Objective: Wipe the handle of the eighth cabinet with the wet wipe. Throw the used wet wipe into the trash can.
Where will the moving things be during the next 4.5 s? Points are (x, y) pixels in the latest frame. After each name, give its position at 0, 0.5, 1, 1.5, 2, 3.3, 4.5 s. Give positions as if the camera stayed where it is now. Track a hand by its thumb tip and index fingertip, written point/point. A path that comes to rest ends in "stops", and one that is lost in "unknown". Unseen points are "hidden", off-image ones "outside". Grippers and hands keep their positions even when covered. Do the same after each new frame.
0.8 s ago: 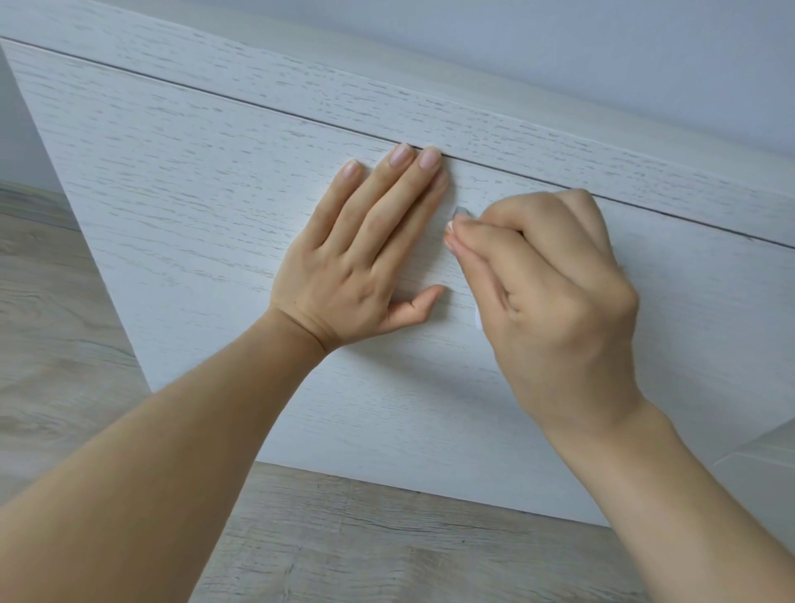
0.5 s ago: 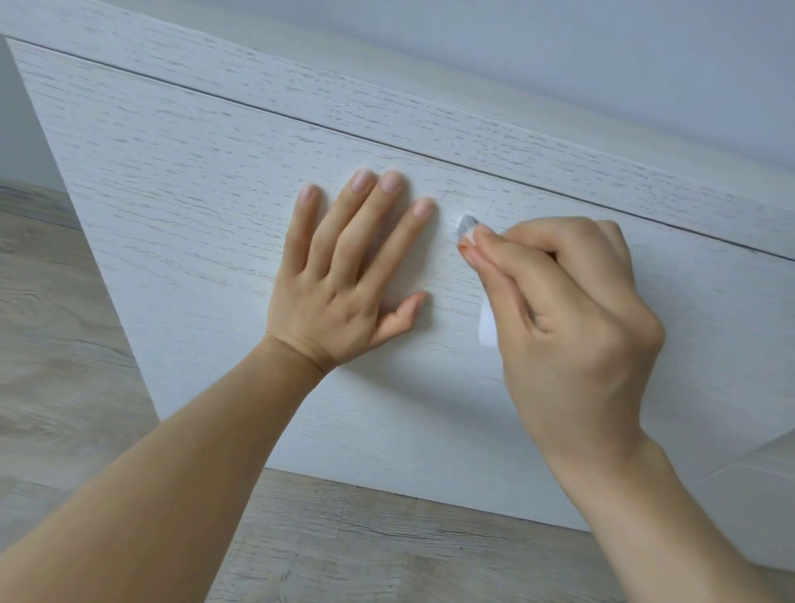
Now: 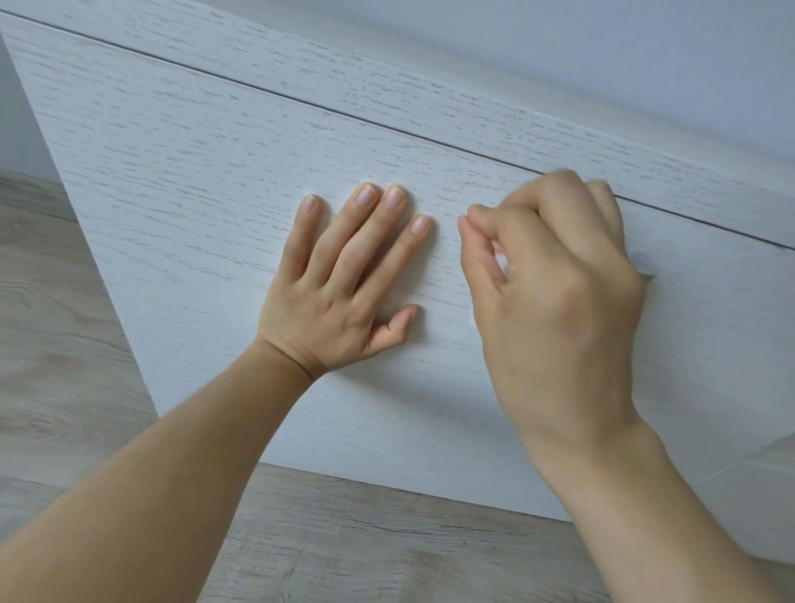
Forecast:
stained white wet wipe: (502, 264) (536, 306) (510, 280) (532, 282) (534, 269) (675, 310) hidden
left hand: (417, 292)/(416, 200) (418, 290)/(418, 201) (416, 288)/(415, 199) (416, 288)/(415, 199) (415, 288)/(412, 202) (427, 274)/(420, 191) unknown
right hand: (504, 224)/(486, 258) (546, 242)/(545, 232) (518, 194)/(526, 221) (495, 287)/(533, 209) (533, 229)/(537, 223) (678, 276)/(678, 264) unknown

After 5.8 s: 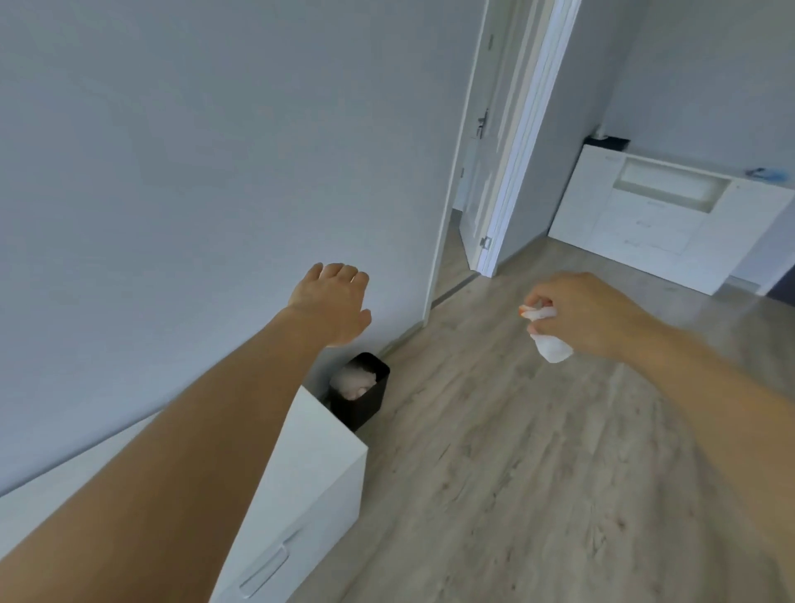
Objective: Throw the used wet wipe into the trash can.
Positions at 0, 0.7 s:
stained white wet wipe: (547, 334) (412, 271)
left hand: (369, 303)/(364, 267) (355, 283)/(345, 271)
right hand: (528, 323)/(526, 309) (402, 263)/(401, 263)

